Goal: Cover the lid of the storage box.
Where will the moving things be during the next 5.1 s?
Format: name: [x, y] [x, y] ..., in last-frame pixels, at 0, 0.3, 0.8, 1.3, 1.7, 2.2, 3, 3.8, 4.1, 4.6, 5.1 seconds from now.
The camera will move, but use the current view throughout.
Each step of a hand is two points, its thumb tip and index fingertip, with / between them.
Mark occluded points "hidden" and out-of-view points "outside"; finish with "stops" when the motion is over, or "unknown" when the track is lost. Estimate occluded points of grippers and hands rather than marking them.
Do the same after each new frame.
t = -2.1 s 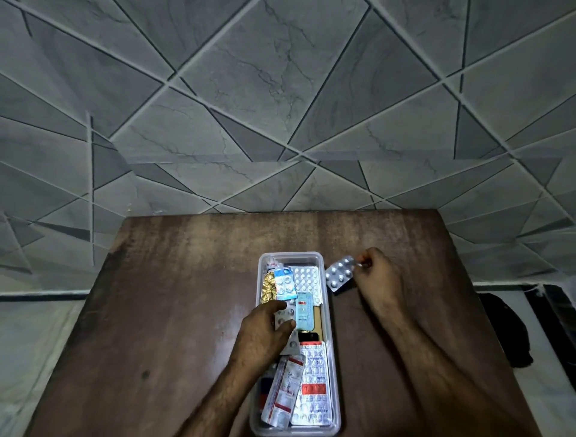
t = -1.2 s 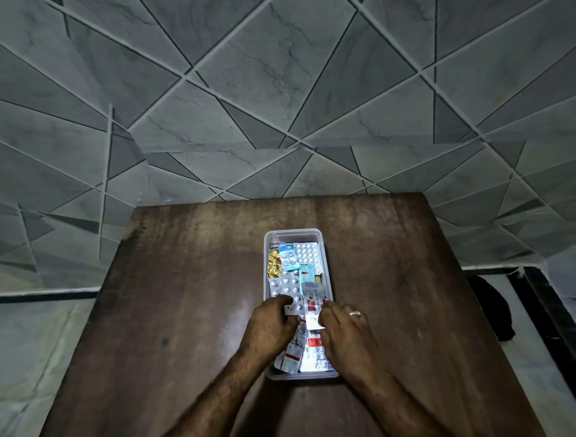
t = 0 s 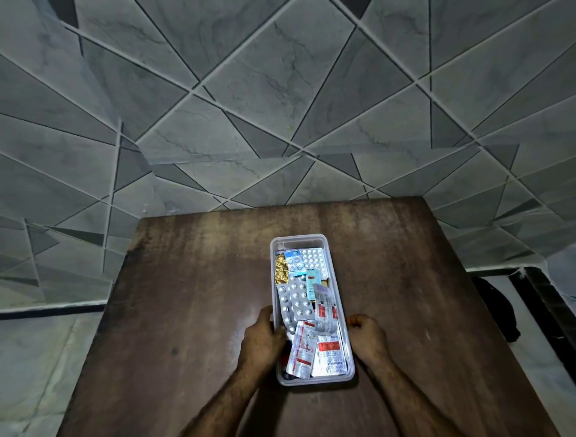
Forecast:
clear plastic storage box: [309, 308] [308, 308] [285, 293] [294, 294] [304, 297] [298, 301] [299, 298] hidden hidden hidden hidden
blue-gray plastic lid: hidden hidden [323, 315] [355, 300] [363, 282] [319, 281] [308, 293] [303, 295] stops
left hand: [290, 321]/[279, 305] [288, 318]/[279, 307] [262, 308]/[256, 294] [271, 310]/[265, 295] [280, 311]/[275, 298] [275, 301]/[272, 295] [280, 302]/[272, 296] [276, 308]/[270, 297] [277, 305]/[271, 294] [283, 342]/[272, 293] [284, 354]/[278, 313]
right hand: [338, 327]/[341, 331] [337, 327]/[340, 331] [336, 326]/[343, 333] [375, 300]/[375, 293] [365, 283]/[368, 273] [292, 310]/[294, 290] [337, 302]/[340, 294] [332, 304]/[335, 293] [334, 305]/[335, 298] [332, 325]/[338, 323] [336, 349]/[340, 334]

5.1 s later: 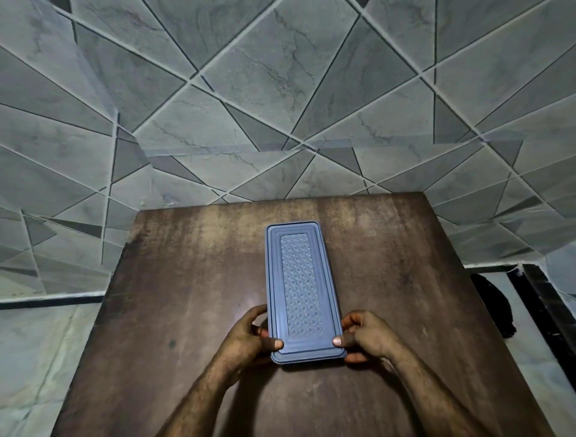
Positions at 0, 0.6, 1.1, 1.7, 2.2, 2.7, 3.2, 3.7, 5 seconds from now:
left hand: [281, 349]/[275, 307] [278, 356]/[268, 340] [273, 304]/[272, 301] [272, 285]/[273, 286] [272, 269]/[271, 269] [268, 226]/[269, 231] [270, 225]/[268, 235] [269, 266]/[271, 269] [280, 362]/[267, 347]
right hand: [333, 344]/[337, 330] [334, 346]/[343, 337] [325, 301]/[336, 300] [325, 277]/[335, 280] [321, 268]/[329, 271] [314, 219]/[321, 227] [312, 221]/[321, 231] [321, 266]/[325, 267] [329, 343]/[338, 334]

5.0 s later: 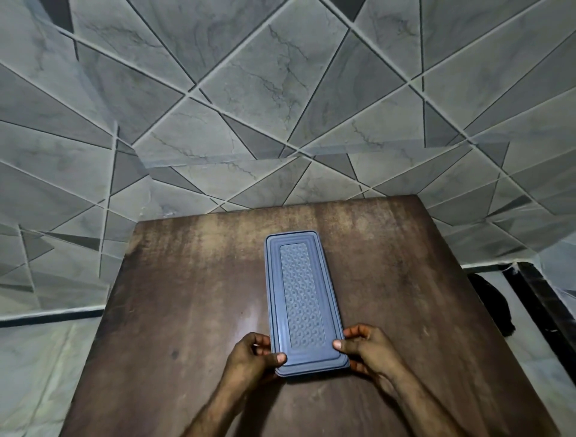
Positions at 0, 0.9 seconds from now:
left hand: [285, 366]/[271, 352] [277, 322]/[261, 306]
right hand: [332, 345]/[341, 336] [346, 339]/[350, 345]

